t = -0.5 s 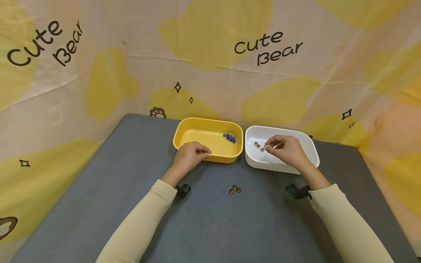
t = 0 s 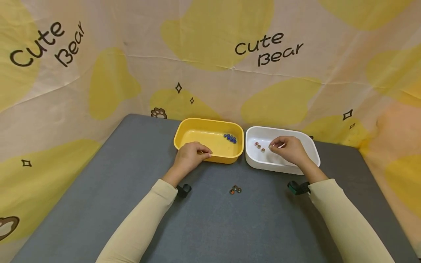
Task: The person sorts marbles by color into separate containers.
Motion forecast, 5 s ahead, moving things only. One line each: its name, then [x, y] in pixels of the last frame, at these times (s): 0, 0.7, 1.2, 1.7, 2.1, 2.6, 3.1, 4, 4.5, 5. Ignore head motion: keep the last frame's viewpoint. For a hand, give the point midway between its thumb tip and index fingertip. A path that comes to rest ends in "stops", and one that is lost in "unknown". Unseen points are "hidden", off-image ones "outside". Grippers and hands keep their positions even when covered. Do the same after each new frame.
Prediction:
right hand: [269, 147] [269, 150] [268, 151] [268, 152] [268, 151] [268, 148] [267, 152] [248, 174] [240, 184] [237, 191]

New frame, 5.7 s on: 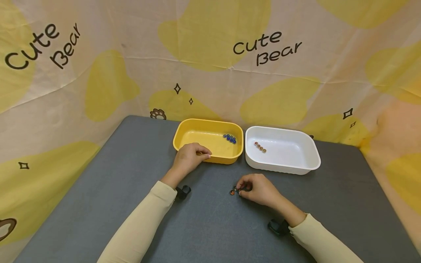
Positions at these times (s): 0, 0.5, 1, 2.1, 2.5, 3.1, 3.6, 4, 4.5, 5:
amber glass marble: [238, 191] [238, 191] [239, 189] [262, 158] [269, 151] [270, 148] [269, 148] [269, 150] [269, 149] [266, 150]
right hand: [236, 192] [237, 193] [238, 190] [261, 159] [268, 152] [269, 147] [268, 148] [268, 149] [267, 149] [266, 143]

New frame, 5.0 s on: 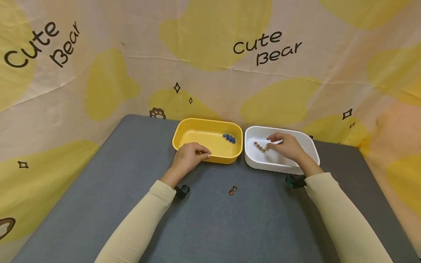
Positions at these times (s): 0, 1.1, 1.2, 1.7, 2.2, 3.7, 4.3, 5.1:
greenish amber glass marble: [234, 188] [234, 188] [234, 188] [234, 188] [234, 188] [236, 186] [243, 177] [262, 156]
right hand: [265, 143] [252, 165] [250, 168] [240, 182] [234, 188] [234, 187] [241, 177] [260, 157]

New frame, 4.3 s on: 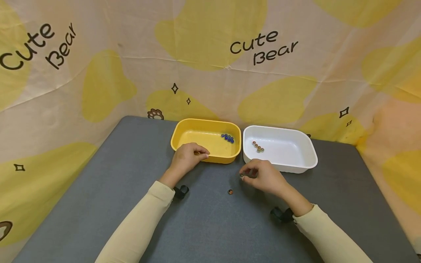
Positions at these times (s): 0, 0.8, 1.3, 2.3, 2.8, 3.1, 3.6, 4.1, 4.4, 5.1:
greenish amber glass marble: [241, 176] [260, 155] [266, 151] [268, 147] [268, 150] stops
right hand: [239, 177] [258, 156] [265, 151] [267, 147] [267, 150] [267, 149] [267, 146] [263, 152] [258, 156] [238, 177]

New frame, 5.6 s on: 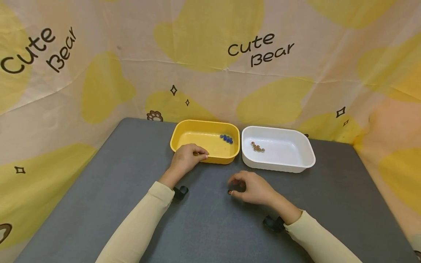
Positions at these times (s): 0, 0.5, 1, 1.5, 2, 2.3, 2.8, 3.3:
orange glass marble: [230, 192] [230, 192] [229, 191] [229, 190] [237, 178] [247, 164] [260, 151] hidden
right hand: [227, 189] [226, 191] [227, 192] [227, 192] [235, 179] [244, 165] [258, 151] unknown

